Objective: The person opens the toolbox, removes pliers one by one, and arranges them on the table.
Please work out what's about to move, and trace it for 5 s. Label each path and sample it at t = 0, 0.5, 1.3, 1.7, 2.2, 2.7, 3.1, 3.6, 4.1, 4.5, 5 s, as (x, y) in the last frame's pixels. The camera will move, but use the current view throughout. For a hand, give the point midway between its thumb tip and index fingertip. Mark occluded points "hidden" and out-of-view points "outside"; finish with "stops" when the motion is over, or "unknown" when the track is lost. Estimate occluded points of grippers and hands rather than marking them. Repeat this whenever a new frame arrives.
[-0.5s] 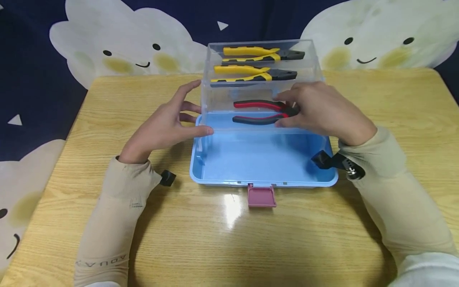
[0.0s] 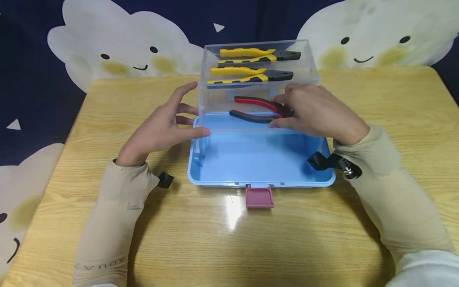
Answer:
red and black pliers: (268, 111) (265, 112) (261, 108) (259, 98) (255, 94) (266, 94) (281, 96) (297, 97) (311, 91) (321, 85) (338, 77)
right hand: (272, 116) (271, 116) (266, 110) (264, 101) (263, 97) (274, 98) (286, 97) (302, 98) (318, 97) (329, 92) (343, 83)

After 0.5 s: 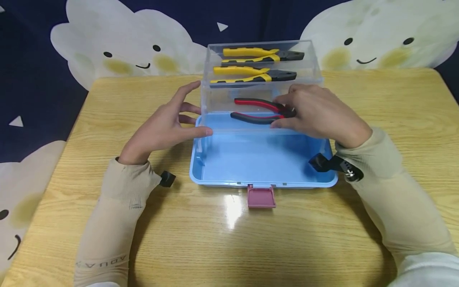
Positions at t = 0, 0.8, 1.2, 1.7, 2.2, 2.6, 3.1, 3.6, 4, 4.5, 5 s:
red and black pliers: (268, 112) (264, 108) (262, 98) (258, 94) (270, 94) (285, 96) (301, 97) (315, 91) (324, 85) (342, 77) (356, 72)
right hand: (273, 116) (269, 110) (267, 101) (267, 97) (278, 98) (290, 97) (306, 98) (321, 98) (333, 92) (347, 84) (362, 80)

